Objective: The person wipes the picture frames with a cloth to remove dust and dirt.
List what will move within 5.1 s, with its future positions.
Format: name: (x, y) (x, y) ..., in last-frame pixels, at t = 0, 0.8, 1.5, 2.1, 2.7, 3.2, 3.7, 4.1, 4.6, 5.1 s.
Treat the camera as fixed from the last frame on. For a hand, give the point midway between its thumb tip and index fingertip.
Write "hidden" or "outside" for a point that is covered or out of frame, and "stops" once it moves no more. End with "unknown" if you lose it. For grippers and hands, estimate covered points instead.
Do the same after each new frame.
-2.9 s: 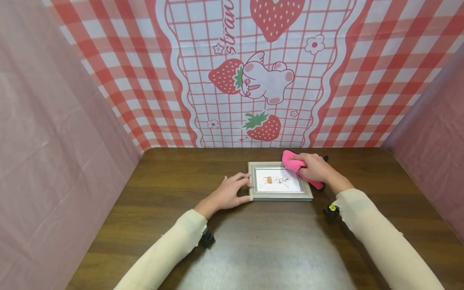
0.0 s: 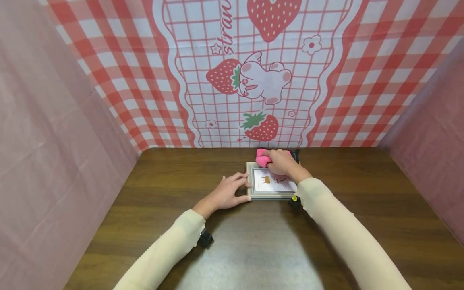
pink cloth with black trim: (270, 158) (259, 157) (268, 157) (284, 159) (287, 159) (283, 158) (266, 157) (258, 158) stops
right hand: (269, 160) (258, 160) (269, 159) (284, 158) (286, 159) (282, 160) (265, 161) (256, 162) (255, 162) (259, 162)

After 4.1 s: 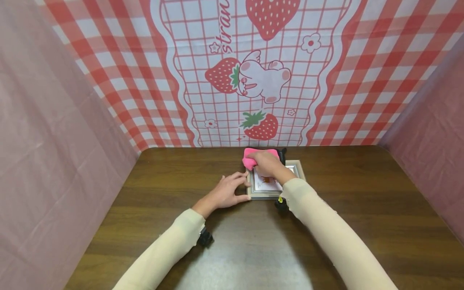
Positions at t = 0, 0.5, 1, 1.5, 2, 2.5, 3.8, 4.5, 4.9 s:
pink cloth with black trim: (257, 157) (257, 157) (259, 157) (273, 157) (290, 159) (291, 157) (304, 161) (300, 174) (293, 188)
right hand: (256, 161) (255, 161) (259, 161) (272, 160) (288, 157) (290, 158) (302, 157) (299, 171) (290, 187)

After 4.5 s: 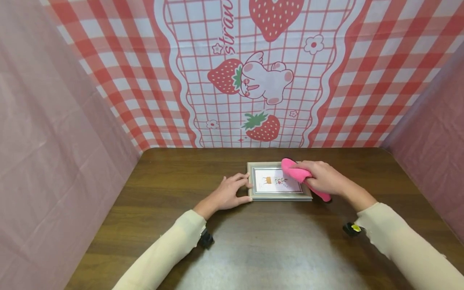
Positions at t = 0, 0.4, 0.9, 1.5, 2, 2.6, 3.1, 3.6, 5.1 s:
pink cloth with black trim: (302, 176) (294, 190) (284, 209) (280, 221) stops
left hand: (256, 193) (256, 193) (256, 193) (256, 193) (256, 192) (253, 193) (244, 196) (247, 202) (283, 238)
right hand: (300, 173) (291, 189) (281, 210) (270, 230) (266, 234) (272, 224) (286, 215) (295, 198) (304, 174)

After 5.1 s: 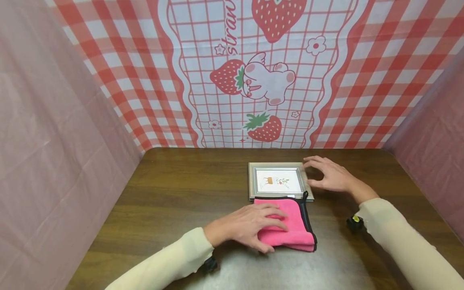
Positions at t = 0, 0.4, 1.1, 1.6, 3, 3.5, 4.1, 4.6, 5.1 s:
pink cloth with black trim: (283, 223) (284, 223) (285, 222) (285, 221) (266, 203) (250, 194) (248, 195) (249, 194) (251, 188)
left hand: (284, 239) (285, 241) (286, 233) (286, 230) (271, 209) (252, 199) (251, 201) (253, 201) (254, 193)

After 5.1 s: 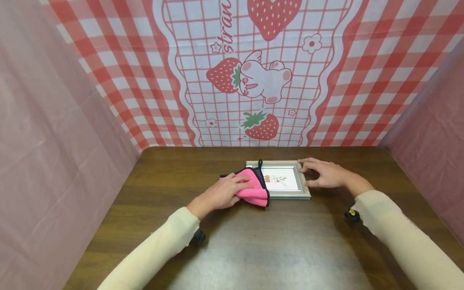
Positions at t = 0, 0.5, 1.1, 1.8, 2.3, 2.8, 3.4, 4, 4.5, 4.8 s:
pink cloth with black trim: (249, 186) (248, 172) (248, 168) (249, 172) (250, 181) (249, 187) (249, 184) (249, 174) stops
left hand: (251, 191) (252, 178) (252, 171) (252, 177) (253, 187) (252, 195) (253, 192) (253, 179) stops

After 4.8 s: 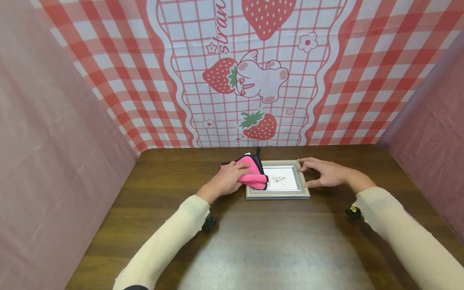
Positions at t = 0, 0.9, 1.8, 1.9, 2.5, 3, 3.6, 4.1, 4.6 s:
pink cloth with black trim: (248, 172) (248, 184) (248, 183) (246, 181) (238, 167) (236, 165) (241, 164) stops
left hand: (252, 177) (252, 192) (251, 186) (250, 183) (240, 166) (240, 166) (245, 165) (248, 167) (248, 168)

